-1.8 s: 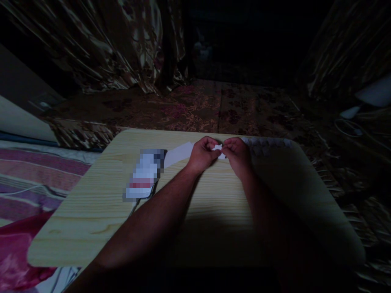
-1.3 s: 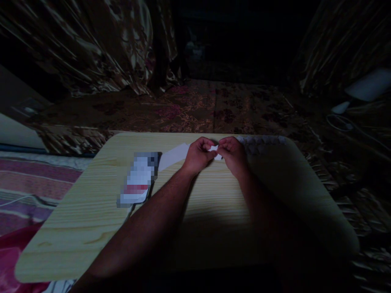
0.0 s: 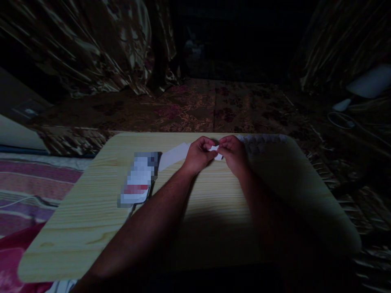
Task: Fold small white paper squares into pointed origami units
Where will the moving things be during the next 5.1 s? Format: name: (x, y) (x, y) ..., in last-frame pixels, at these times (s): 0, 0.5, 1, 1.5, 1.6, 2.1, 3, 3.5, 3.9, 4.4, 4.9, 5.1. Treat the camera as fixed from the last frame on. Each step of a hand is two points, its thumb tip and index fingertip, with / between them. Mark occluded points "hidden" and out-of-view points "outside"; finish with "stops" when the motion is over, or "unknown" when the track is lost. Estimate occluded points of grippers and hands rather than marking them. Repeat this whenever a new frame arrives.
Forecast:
small folded white paper: (217, 151) (216, 147) (216, 148) (216, 147) (216, 147) (215, 147) (214, 147) (214, 148) (213, 147) (212, 147) (209, 145) (207, 142)
left hand: (219, 155)/(214, 146) (220, 151)/(212, 140) (218, 150)/(212, 142) (218, 150)/(213, 143) (219, 151)/(214, 143) (216, 148)/(212, 142) (215, 145)/(211, 141) (217, 147)/(212, 141) (216, 146)/(209, 140) (215, 146)/(210, 140) (212, 144)/(206, 136) (211, 143)/(203, 137)

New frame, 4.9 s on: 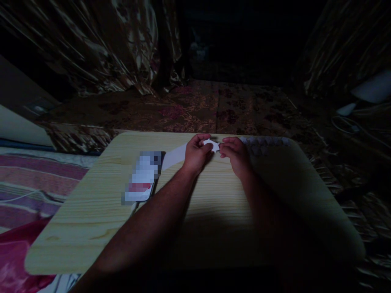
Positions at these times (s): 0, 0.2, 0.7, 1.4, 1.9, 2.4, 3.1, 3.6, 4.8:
small folded white paper: (212, 146) (210, 143) (216, 146) (217, 148) (220, 145) (220, 149) (217, 148) (219, 152) (216, 156)
left hand: (215, 145)/(209, 137) (214, 144)/(207, 138) (218, 149)/(212, 140) (218, 148)/(213, 143) (221, 152)/(214, 140) (220, 151)/(213, 139) (218, 149)/(214, 143) (220, 150)/(218, 145) (219, 148)/(216, 147)
right hand: (220, 147)/(224, 142) (216, 148)/(222, 144) (218, 148)/(222, 144) (219, 149)/(222, 144) (221, 148)/(225, 139) (221, 148)/(224, 140) (219, 148)/(223, 142) (220, 148)/(222, 146) (219, 149)/(218, 149)

